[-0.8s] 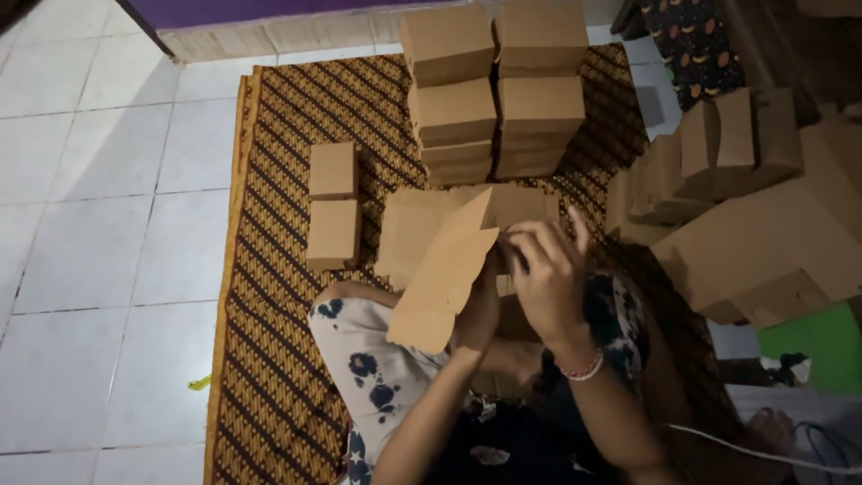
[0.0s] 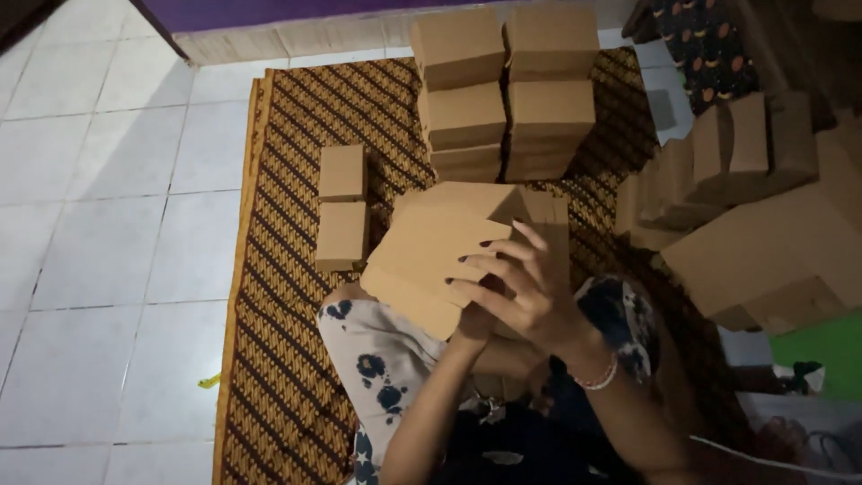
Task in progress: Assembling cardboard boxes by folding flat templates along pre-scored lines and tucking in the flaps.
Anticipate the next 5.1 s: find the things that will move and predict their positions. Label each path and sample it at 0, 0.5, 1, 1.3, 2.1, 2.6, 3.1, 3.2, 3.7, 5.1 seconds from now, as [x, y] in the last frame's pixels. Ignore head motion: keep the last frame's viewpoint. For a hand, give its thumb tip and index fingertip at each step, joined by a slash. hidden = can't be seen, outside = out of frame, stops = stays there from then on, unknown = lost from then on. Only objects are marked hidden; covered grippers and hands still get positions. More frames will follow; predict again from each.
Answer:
brown cardboard box template: [442, 259] [446, 257] [467, 256] [471, 253] [471, 238] [472, 246] [468, 236] [469, 234] [480, 236] [454, 240]
left hand: [471, 256]/[497, 234] [505, 264]/[493, 255] [472, 256]/[470, 247] [463, 257]/[462, 248] [497, 261]/[498, 244] [505, 269]/[502, 247] [498, 267]/[488, 241] [500, 268]/[491, 241] [518, 278]/[524, 254] [493, 276]/[490, 270]
right hand: [465, 287]/[460, 285] [506, 235]/[509, 242] [504, 235]/[506, 239] [511, 236]/[512, 240] [528, 237]/[529, 240] [526, 242]/[527, 244] [523, 246]/[521, 246] [523, 247]/[524, 250] [530, 253]/[532, 254] [481, 264]/[482, 245]

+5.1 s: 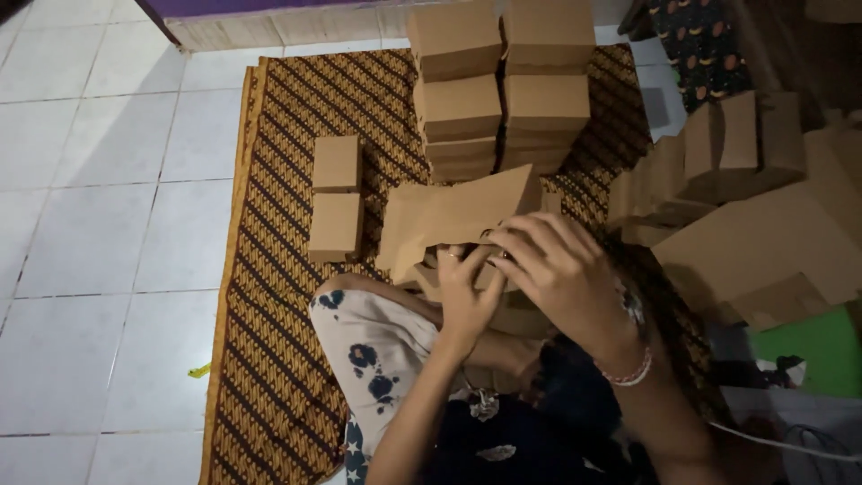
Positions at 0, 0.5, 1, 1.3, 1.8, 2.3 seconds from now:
brown cardboard box template: [465, 229] [461, 234] [461, 272] [450, 266] [445, 268] [456, 266]
left hand: [502, 266]/[500, 261] [506, 260]/[507, 255] [503, 252]/[506, 250] [500, 245]/[503, 247] [492, 246]/[494, 249] [500, 258]/[510, 247]
right hand: [493, 253]/[496, 233] [503, 235]/[512, 244] [506, 230]/[512, 230] [506, 233]/[513, 235] [505, 234]/[510, 237] [517, 230]/[517, 227]

